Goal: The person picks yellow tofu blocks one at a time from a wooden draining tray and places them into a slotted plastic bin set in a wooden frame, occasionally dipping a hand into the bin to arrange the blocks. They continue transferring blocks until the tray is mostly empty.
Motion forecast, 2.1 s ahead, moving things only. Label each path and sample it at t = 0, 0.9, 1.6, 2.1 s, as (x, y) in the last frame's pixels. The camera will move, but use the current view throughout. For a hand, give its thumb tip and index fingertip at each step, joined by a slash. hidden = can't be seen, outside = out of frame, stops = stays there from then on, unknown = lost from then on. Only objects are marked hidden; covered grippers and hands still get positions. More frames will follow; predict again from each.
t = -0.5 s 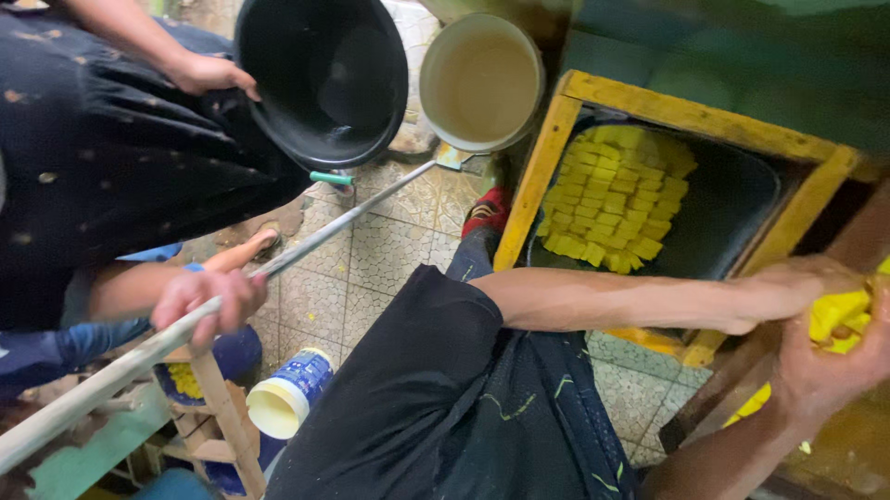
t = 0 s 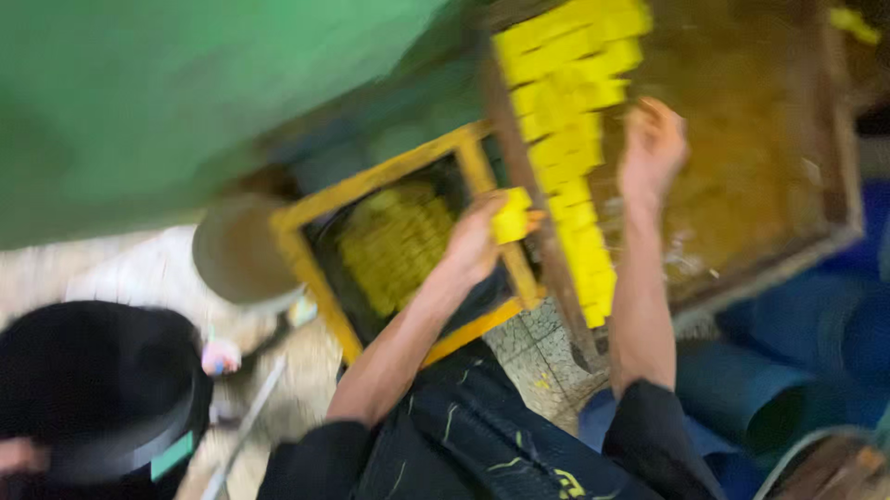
stack of yellow tofu blocks: (512, 215) (442, 203) (421, 170) (415, 177)
small bunch of yellow tofu blocks: hidden (575, 4) (577, 48) (417, 136)
left hand: (502, 198)/(521, 199) (429, 182)/(450, 183) (398, 148)/(422, 143) (348, 135)/(408, 120)
right hand: (634, 116)/(644, 101) (561, 5)/outside (529, 62)/(564, 12) (416, 212)/(450, 141)

